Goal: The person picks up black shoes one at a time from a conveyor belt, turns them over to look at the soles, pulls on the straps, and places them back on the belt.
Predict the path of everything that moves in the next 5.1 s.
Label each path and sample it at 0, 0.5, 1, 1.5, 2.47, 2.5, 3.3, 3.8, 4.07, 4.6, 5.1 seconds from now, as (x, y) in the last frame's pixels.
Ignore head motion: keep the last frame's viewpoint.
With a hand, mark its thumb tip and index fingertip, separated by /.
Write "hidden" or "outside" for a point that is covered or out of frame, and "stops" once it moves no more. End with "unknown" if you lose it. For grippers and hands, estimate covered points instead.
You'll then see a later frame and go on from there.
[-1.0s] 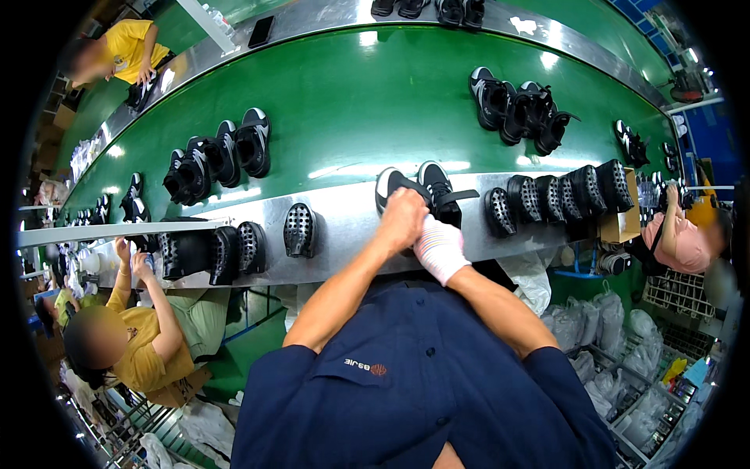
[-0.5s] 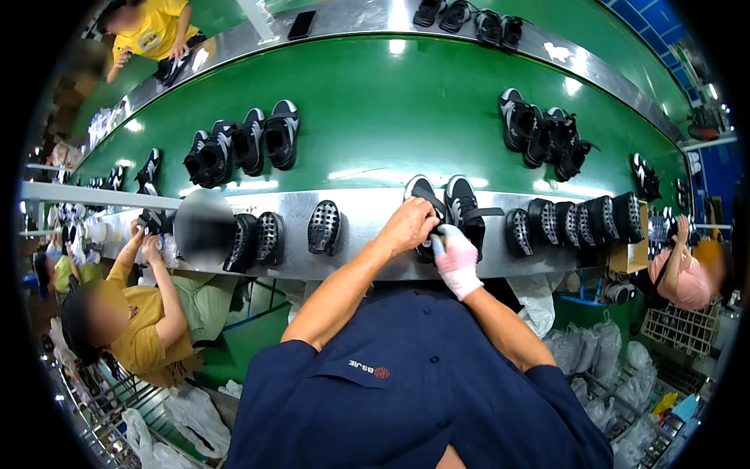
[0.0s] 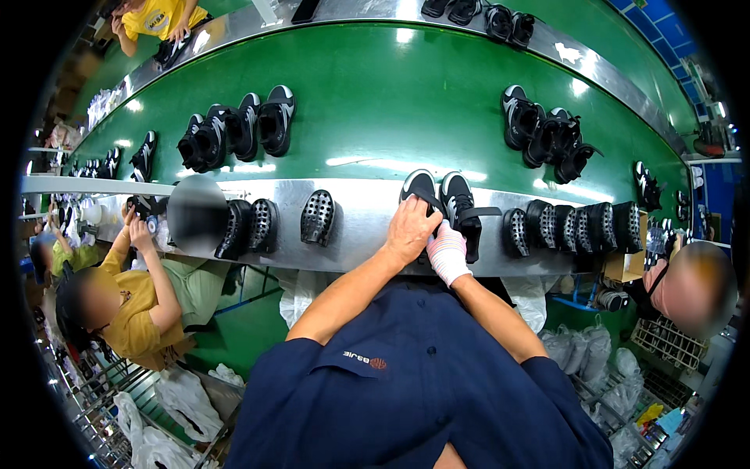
black sneaker with grey trim and strap: (420, 206) (416, 206) (424, 245) (410, 253) (400, 267) (400, 267) (383, 214) stops
black sneaker with grey trim and strap: (461, 213) (461, 213) (461, 213) (461, 213) (461, 213) (461, 213) (461, 213) (462, 214) (451, 211) (444, 212) (445, 218)
left hand: (429, 222)/(433, 217) (409, 236)/(393, 217) (384, 257)/(393, 224) (384, 251)/(416, 223) (371, 259)/(397, 215) (370, 260)/(396, 215) (372, 239)/(362, 229) (443, 229)/(442, 221) (430, 226)/(431, 220) (443, 243)/(428, 239) (426, 228)/(418, 233)
right hand: (426, 235)/(438, 231) (420, 237)/(433, 233) (433, 262)/(427, 246) (421, 258)/(424, 258) (396, 258)/(402, 257) (396, 259)/(402, 257) (476, 238)/(486, 234) (437, 238)/(446, 248) (434, 238)/(441, 250) (427, 243)/(431, 247) (459, 219)/(452, 228)

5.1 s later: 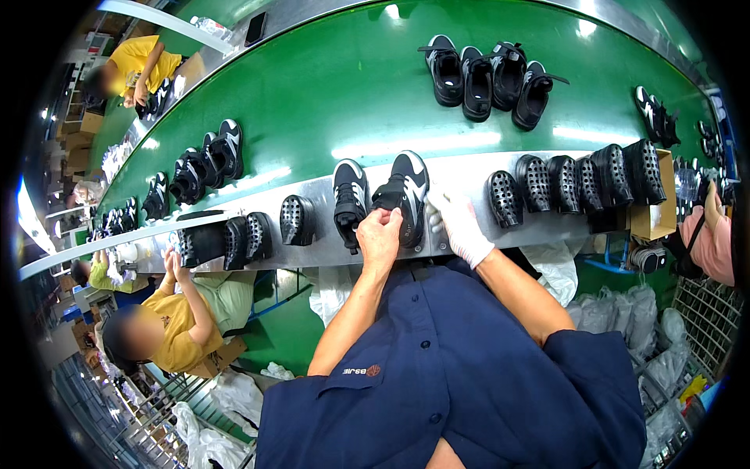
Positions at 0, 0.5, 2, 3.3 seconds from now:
black sneaker with grey trim and strap: (349, 203) (349, 203) (350, 201) (263, 126)
black sneaker with grey trim and strap: (405, 198) (403, 198) (395, 196) (290, 121)
left hand: (397, 210)/(394, 216) (397, 212)/(400, 220) (378, 255)/(382, 233) (384, 143)/(384, 123)
right hand: (424, 195)/(423, 206) (412, 202)/(416, 208) (406, 222)/(414, 216) (506, 110)/(518, 100)

